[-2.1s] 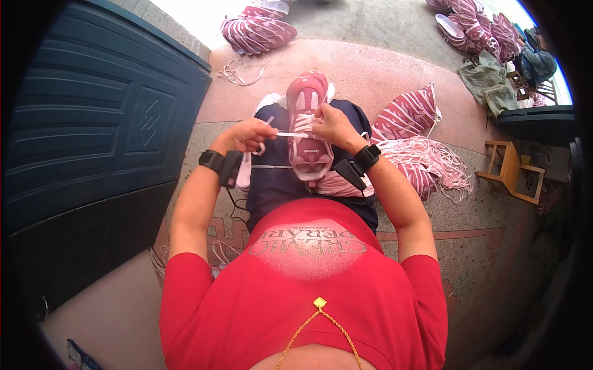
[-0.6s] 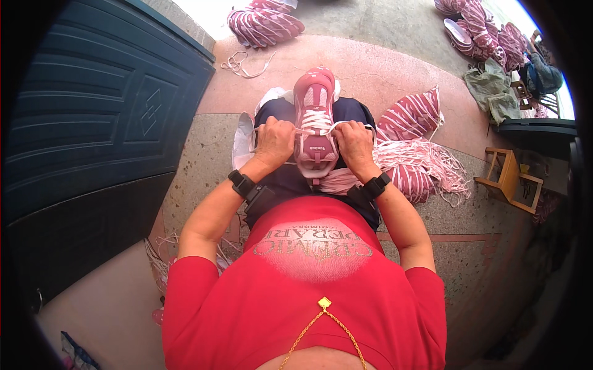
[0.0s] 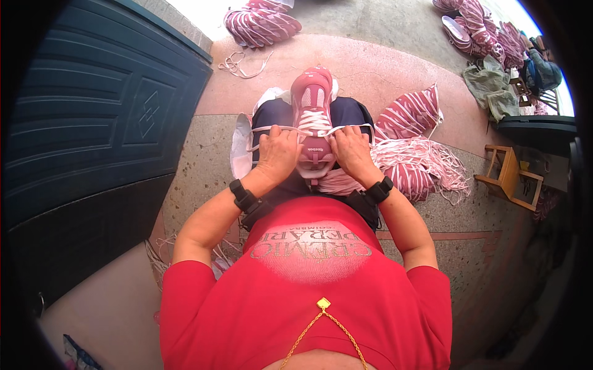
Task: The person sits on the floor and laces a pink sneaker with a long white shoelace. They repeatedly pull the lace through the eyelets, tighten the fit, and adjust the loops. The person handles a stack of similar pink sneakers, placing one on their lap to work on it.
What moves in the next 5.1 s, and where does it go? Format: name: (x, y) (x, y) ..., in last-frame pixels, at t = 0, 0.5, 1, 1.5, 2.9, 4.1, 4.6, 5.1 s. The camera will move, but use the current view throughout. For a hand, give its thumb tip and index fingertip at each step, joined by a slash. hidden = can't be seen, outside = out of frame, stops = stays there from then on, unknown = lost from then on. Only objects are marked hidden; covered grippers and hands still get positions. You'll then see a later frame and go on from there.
white shoelace: (314, 123) (332, 132) (318, 125) stops
left hand: (300, 143)/(296, 138) (337, 120)/(337, 110) (341, 105)/(339, 92) (293, 112)/(299, 102) (214, 55)/(218, 61) (287, 140)/(286, 142) (298, 138)/(292, 138) (296, 147)/(293, 144)
right hand: (332, 140)/(335, 136) (333, 141)/(334, 137) (331, 139)/(329, 130) (456, 90)/(448, 102) (501, 76)/(496, 79) (334, 140)/(336, 138) stops

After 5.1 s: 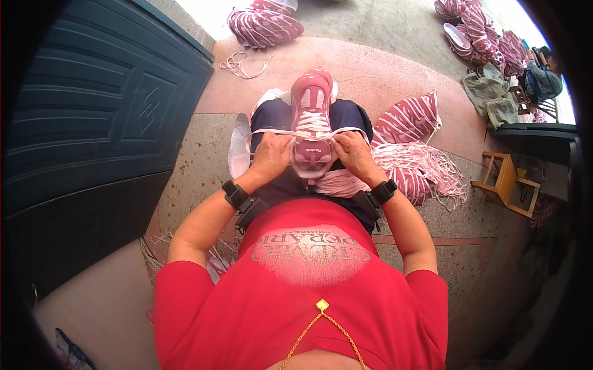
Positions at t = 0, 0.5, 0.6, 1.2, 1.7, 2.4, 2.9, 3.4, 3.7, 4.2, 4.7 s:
white shoelace: (313, 125) (326, 130) (323, 129) (325, 134) (313, 124) (325, 133) (312, 126) stops
left hand: (295, 147)/(291, 144) (321, 137)/(316, 133) (319, 130)/(313, 128) (320, 118)/(323, 115) (288, 129)/(292, 115) (334, 144)/(344, 140) (242, 95)/(247, 99) (281, 144)/(278, 145) (285, 145)/(283, 147) (295, 150)/(285, 147) (296, 145)/(301, 140)
right hand: (332, 143)/(333, 139) (332, 146)/(329, 138) (331, 149)/(327, 141) (466, 104)/(454, 91) (300, 146)/(305, 144) (450, 69)/(441, 91) (356, 141)/(352, 143) (337, 146)/(336, 145) (333, 148)/(332, 145) (330, 148)/(336, 147) (332, 148)/(328, 144)

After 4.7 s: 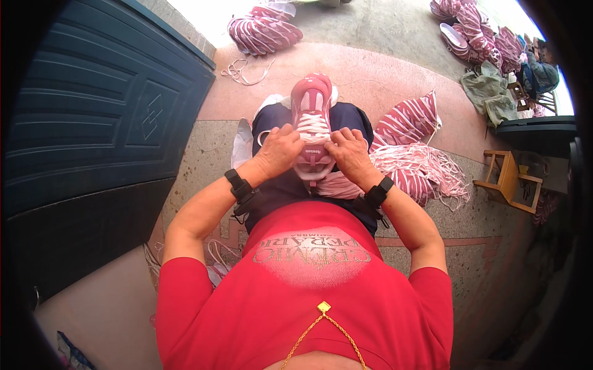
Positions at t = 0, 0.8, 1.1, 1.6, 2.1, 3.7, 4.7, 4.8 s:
stack of pink sneaker uppers: (243, 145) (248, 155) (250, 157) (201, 129) (253, 111) (301, 95) (151, 94) (175, 100)
left hand: (297, 147)/(302, 143) (239, 142)/(245, 125) (243, 139)/(239, 132) (176, 110)/(172, 120) (248, 150)/(252, 151) (280, 128)/(278, 105) (161, 130)/(157, 120) (180, 127)/(171, 119)
right hand: (332, 150)/(328, 145) (368, 130)/(370, 123) (362, 134)/(362, 127) (247, 163)/(247, 144) (250, 136)/(259, 142) (326, 126)/(322, 124) (180, 58)/(174, 64) (195, 63)/(193, 70)

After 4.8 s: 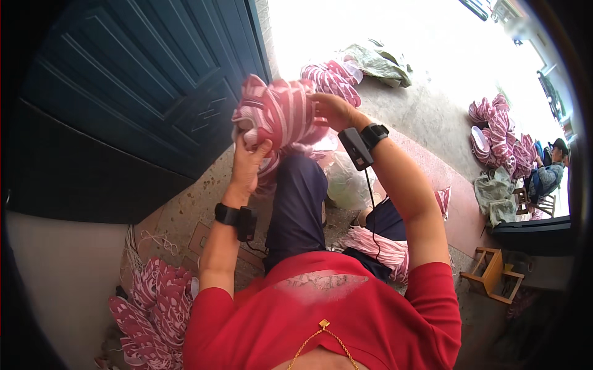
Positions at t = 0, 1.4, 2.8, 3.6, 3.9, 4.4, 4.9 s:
stack of pink sneaker uppers: (278, 116) (372, 185) stops
white shoelace: hidden hidden (379, 232) (363, 229) (369, 224) (385, 201) (373, 178)
left hand: (271, 142)/(259, 129) (354, 232)/(357, 217) (369, 234)/(368, 232) (357, 234)/(356, 232) (362, 225)/(358, 230) (381, 198)/(379, 200) (370, 172)/(368, 168)
right hand: (309, 96)/(300, 99) (377, 201)/(383, 193) (387, 233)/(384, 231) (375, 232)/(374, 230) (378, 226)/(377, 218) (390, 204)/(385, 203) (380, 187)/(374, 185)

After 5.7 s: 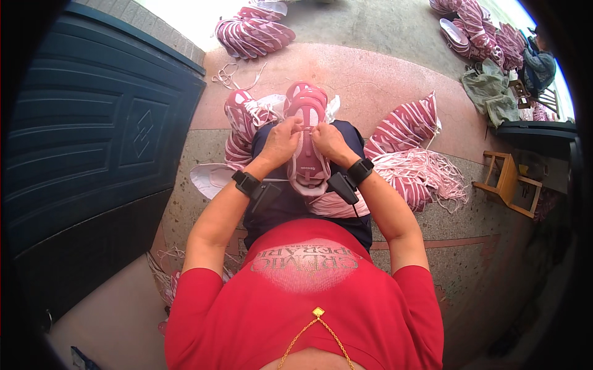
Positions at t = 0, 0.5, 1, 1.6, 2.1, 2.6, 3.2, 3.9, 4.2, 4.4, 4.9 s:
left hand: (299, 133)/(300, 120) (302, 131)/(307, 117) (106, 132)/(109, 128) (33, 229)/(34, 235) (258, 119)/(259, 123) (313, 124)/(315, 130) (310, 125)/(311, 128) (317, 138)/(309, 135) (313, 149)/(306, 148) (279, 141)/(284, 142) (291, 132)/(290, 135)
right hand: (315, 131)/(317, 133) (313, 130)/(310, 125) (376, 152)/(375, 146) unknown

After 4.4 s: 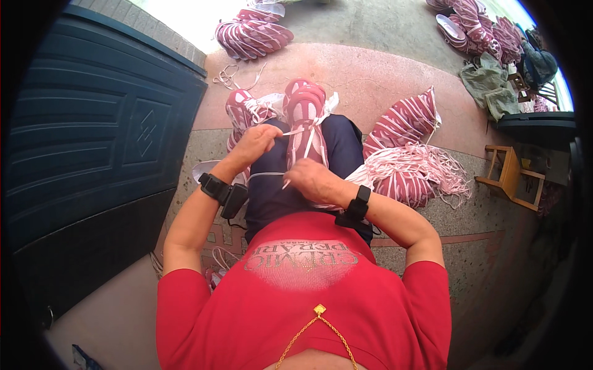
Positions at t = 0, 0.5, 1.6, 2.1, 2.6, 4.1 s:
white shoelace: (307, 129) (296, 119) (299, 123) (298, 123) (295, 127) (305, 131)
left hand: (277, 134)/(282, 135) (289, 126)/(288, 130) (297, 133)/(294, 129) (294, 132)/(300, 128) (294, 135)/(297, 123) (297, 127)/(294, 120)
right hand: (294, 179)/(293, 174) (304, 118)/(313, 120) (299, 130)/(307, 134) (300, 132)/(304, 130) (301, 135)/(307, 136) (322, 124)/(314, 128)

